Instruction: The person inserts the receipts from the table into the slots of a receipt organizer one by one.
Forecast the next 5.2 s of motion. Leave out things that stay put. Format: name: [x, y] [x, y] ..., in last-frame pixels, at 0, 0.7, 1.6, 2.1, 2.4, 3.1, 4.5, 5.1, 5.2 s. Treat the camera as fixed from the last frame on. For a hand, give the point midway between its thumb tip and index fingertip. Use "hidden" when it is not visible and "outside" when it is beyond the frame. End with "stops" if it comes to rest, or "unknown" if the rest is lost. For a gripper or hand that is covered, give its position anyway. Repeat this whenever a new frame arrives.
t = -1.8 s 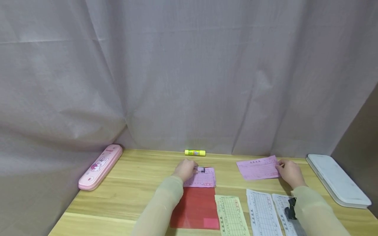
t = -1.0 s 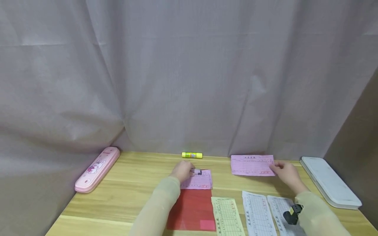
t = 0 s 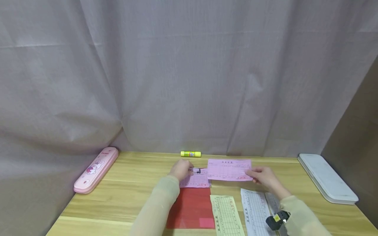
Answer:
pink receipt: [230, 170] [214, 182] [198, 184] [196, 184] [195, 184] [194, 183] stops
right hand: [251, 174] [236, 181] [219, 182] [216, 182] [216, 181] [215, 179] stops

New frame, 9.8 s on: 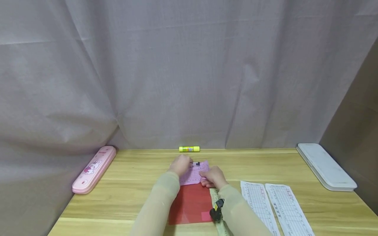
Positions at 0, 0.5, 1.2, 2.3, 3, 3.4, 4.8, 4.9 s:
pink receipt: [194, 174] [194, 173] [194, 174] [191, 175] [203, 174] [202, 173] [189, 176] [192, 175]
right hand: [207, 175] [207, 175] [207, 174] [212, 171] [192, 184] [189, 186] [200, 175] [206, 175]

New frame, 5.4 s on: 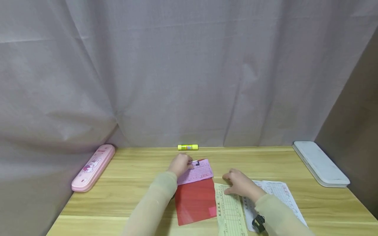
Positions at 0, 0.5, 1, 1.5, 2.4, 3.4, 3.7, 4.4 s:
yellow receipt: [230, 210] [231, 208] [227, 205] [219, 194] [203, 179] [192, 177] stops
red clipboard receipt organizer: [196, 195] [195, 196] [189, 195] [188, 196] [191, 196] stops
left hand: [200, 165] [196, 165] [194, 165] stops
right hand: [229, 185] [231, 187] [231, 182] [235, 176] [223, 173] [213, 172] [210, 172] [208, 172]

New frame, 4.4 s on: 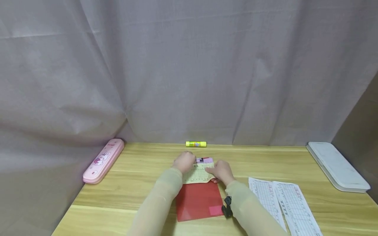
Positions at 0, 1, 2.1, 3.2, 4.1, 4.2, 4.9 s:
white receipt: [265, 198] [265, 198] [265, 198] [265, 198] [267, 209] stops
right hand: [215, 170] [214, 169] [223, 168] [259, 179] [270, 182] [269, 182] [264, 184]

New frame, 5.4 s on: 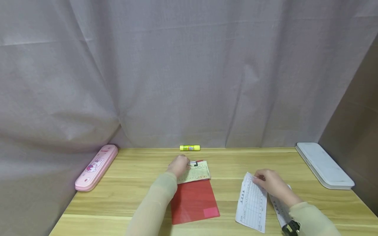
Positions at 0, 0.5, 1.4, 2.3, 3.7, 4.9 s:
white receipt: [252, 202] [235, 189] [208, 181] [195, 177] [197, 178] [198, 174]
right hand: [258, 180] [255, 177] [231, 174] [217, 175] [215, 175] [214, 173]

